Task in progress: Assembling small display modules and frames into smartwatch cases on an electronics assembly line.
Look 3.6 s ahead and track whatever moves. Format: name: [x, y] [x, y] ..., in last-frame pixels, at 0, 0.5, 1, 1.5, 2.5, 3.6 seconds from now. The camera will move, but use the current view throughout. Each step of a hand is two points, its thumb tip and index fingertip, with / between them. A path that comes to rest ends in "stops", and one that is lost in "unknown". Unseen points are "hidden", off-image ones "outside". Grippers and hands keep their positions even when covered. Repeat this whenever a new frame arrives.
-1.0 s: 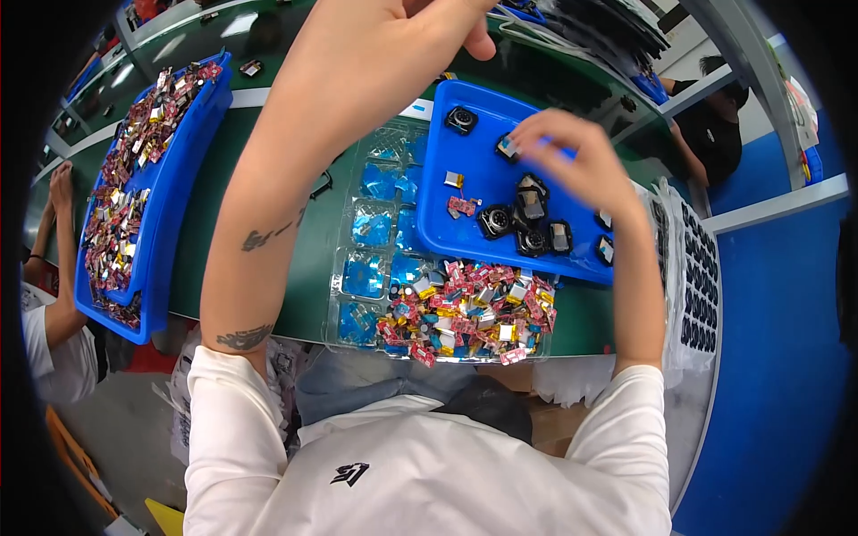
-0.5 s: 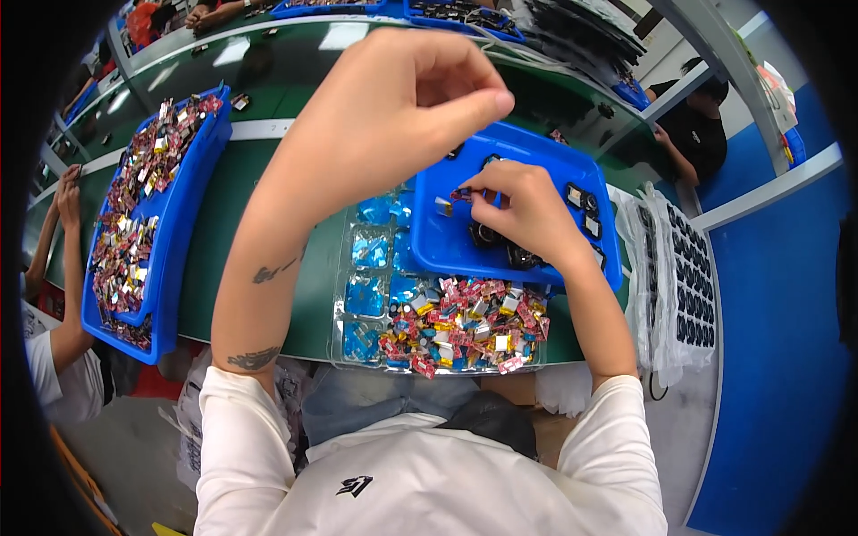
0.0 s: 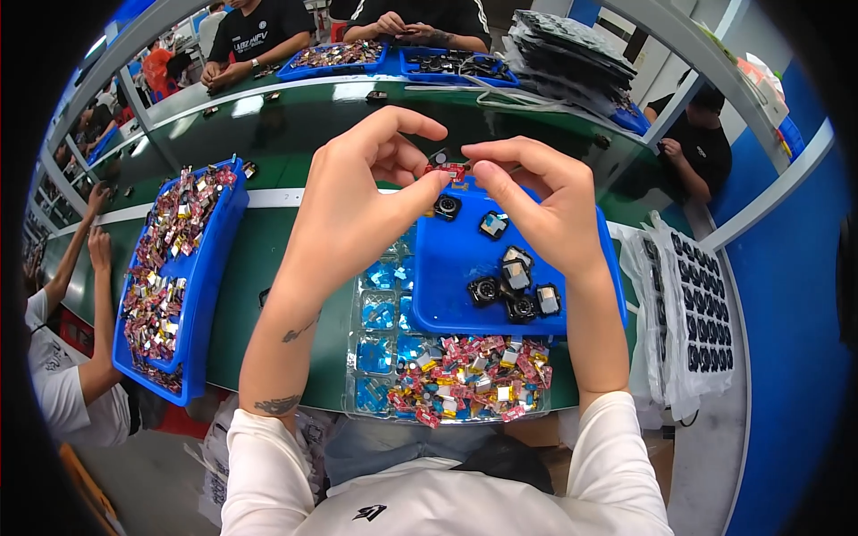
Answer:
red circuit board with attached battery: [449, 170] [457, 176] [457, 191] [480, 200] [448, 181] [491, 177]
left hand: [442, 176]/[437, 136] [446, 184]/[442, 122] [463, 195]/[465, 115] [473, 219]/[472, 201] [477, 203]/[475, 183] [460, 181]/[474, 169]
right hand: [482, 168]/[472, 148] [489, 178]/[501, 177] [481, 189]/[484, 173] [492, 184]/[495, 184] [501, 178]/[502, 172] [489, 237]/[490, 210]

